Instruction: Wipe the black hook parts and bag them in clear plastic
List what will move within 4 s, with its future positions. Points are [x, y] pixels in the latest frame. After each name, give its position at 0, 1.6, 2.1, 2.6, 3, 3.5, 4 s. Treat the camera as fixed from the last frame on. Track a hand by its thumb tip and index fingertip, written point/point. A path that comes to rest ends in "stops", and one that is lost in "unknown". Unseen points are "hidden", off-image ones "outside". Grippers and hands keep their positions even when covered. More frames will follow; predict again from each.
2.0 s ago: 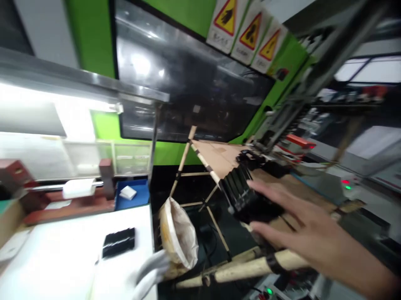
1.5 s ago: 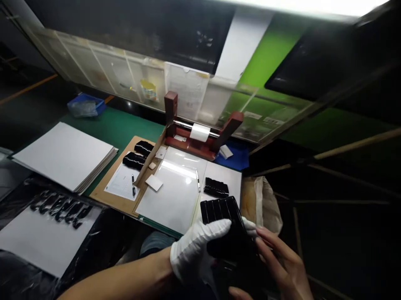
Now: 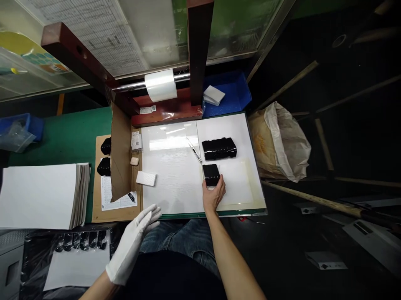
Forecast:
bunch of black hook parts: hidden hidden hidden hidden [192, 225] [193, 234] [199, 236]

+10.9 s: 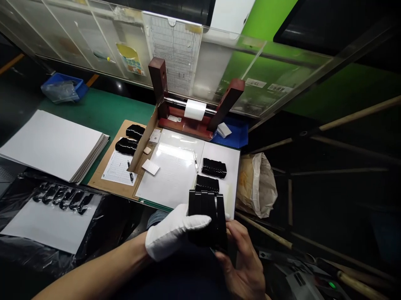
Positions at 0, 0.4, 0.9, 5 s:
bunch of black hook parts: [202, 218] [213, 214] [236, 205] hidden
bunch of black hook parts: [220, 222] [227, 213] [240, 207] hidden
left hand: [214, 219]/[228, 212] [225, 215]/[230, 212] [227, 204]/[224, 197] unknown
right hand: [220, 253]/[230, 228] [216, 244]/[235, 217] [231, 212]/[247, 206] unknown

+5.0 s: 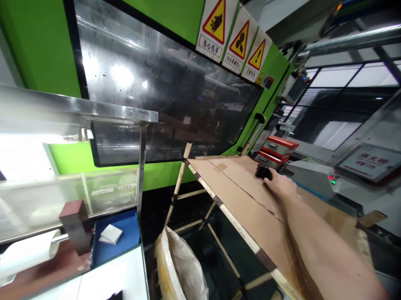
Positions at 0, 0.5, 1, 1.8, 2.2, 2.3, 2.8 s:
bunch of black hook parts: [264, 173] hidden hidden hidden hidden hidden outside

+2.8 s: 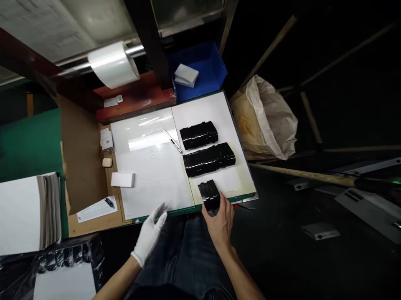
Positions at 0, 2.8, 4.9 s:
single black hook part: hidden [170, 202] [133, 228]
white wiping sponge: [123, 180] [123, 180] [147, 200]
left hand: [166, 211]/[165, 202] [186, 199]/[184, 188] [135, 226]/[135, 219]
right hand: [206, 203]/[221, 191] [209, 215]/[211, 213] [135, 219]/[131, 209]

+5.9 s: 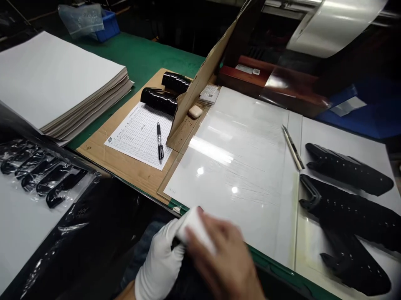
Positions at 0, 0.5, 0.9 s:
single black hook part: [190, 220] [187, 224] [182, 227]
white wiping sponge: [195, 229] [211, 202] [205, 212]
right hand: [202, 240]/[192, 222] [206, 227]/[196, 212] [208, 224]/[199, 207]

